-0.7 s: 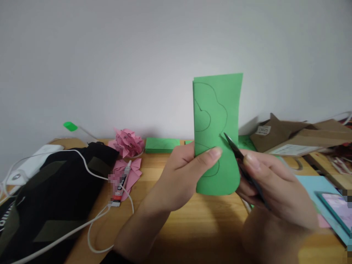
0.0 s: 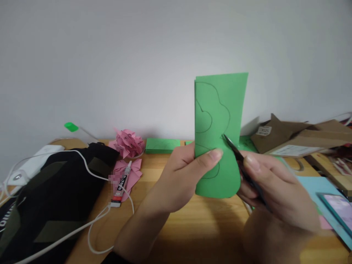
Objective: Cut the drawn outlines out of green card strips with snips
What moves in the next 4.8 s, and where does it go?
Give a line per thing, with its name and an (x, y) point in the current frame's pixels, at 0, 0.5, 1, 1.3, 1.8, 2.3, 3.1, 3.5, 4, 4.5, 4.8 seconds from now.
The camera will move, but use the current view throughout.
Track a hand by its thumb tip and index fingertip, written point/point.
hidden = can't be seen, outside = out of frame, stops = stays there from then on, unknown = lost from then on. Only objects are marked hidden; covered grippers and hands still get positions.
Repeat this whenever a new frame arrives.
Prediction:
folded green card with drawn outlines: (218, 135) (219, 136) (218, 137) (217, 139) (216, 140) (217, 141) (224, 143) stops
black snips with blue handles: (245, 168) (245, 169) (242, 168) (243, 167) (242, 168) (243, 171) (247, 175) stops
left hand: (224, 148)/(222, 170) (223, 150)/(228, 169) (221, 152)/(226, 169) (223, 154)/(217, 175) (221, 152)/(215, 178) (222, 155)/(209, 183) (224, 162)/(211, 183) (225, 163)/(214, 182) (230, 162)/(213, 181) (226, 162)/(212, 183) (227, 164)/(213, 185)
right hand: (245, 156)/(257, 192) (244, 157)/(258, 192) (241, 156)/(257, 190) (242, 157)/(258, 190) (242, 158)/(257, 191) (243, 161)/(257, 194) (249, 162)/(265, 195) (247, 164)/(260, 194) (249, 161)/(262, 192) (246, 159)/(257, 193) (247, 159)/(254, 192)

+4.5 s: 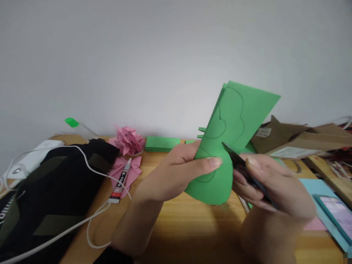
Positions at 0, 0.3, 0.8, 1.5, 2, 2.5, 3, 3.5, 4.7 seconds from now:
folded green card with drawn outlines: (223, 141) (224, 141) (224, 142) (222, 141) (222, 140) (221, 139) (223, 140) (217, 146) (213, 143)
black snips with blue handles: (245, 170) (247, 171) (246, 171) (244, 170) (243, 170) (242, 170) (242, 170) (240, 173) (235, 171)
left hand: (226, 159)/(212, 180) (227, 161)/(213, 182) (227, 161)/(213, 180) (226, 159)/(211, 176) (225, 159)/(209, 178) (221, 158)/(210, 176) (220, 157)/(208, 178) (218, 161)/(204, 184) (214, 154)/(200, 176)
right hand: (246, 157)/(255, 191) (247, 157)/(252, 190) (247, 157)/(261, 191) (245, 157)/(259, 191) (242, 156)/(255, 189) (242, 157)/(258, 192) (240, 156)/(249, 189) (239, 160)/(252, 192) (234, 159)/(243, 191)

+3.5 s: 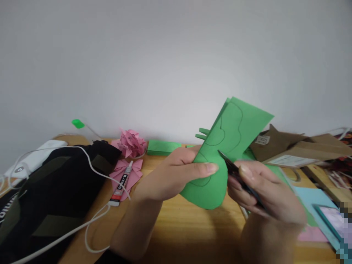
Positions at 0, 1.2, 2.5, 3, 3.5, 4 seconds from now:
folded green card with drawn outlines: (220, 152) (216, 149) (226, 154) (225, 162) (213, 146) (219, 150)
black snips with blue handles: (240, 178) (236, 176) (270, 155) (269, 159) (276, 163) (267, 180)
left hand: (220, 166)/(207, 187) (217, 159)/(204, 179) (219, 150)/(211, 168) (218, 157)/(204, 184) (206, 131)/(197, 152) (210, 134)/(201, 153)
right hand: (240, 165)/(252, 197) (235, 164)/(244, 196) (237, 157)/(247, 170) (235, 162)/(246, 169) (245, 165)/(238, 160) (246, 181)/(235, 186)

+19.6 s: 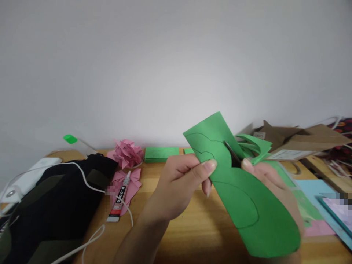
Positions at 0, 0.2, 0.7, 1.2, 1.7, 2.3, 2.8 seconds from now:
folded green card with drawn outlines: (231, 176) (229, 178) (194, 140) (199, 140) (199, 141) (203, 150) (222, 178)
black snips with blue handles: (238, 163) (239, 165) (256, 173) (277, 160) (268, 155) (279, 167) (256, 186)
left hand: (215, 161)/(209, 196) (213, 161)/(207, 195) (182, 138)/(186, 164) (186, 144)/(198, 171) (184, 142)/(195, 167) (191, 145)/(192, 175) (212, 158)/(196, 185)
right hand: (238, 158)/(244, 188) (243, 158)/(253, 199) (260, 153)/(256, 186) (247, 154)/(249, 167) (242, 152)/(244, 165) (272, 162)/(248, 171) (260, 178)/(232, 172)

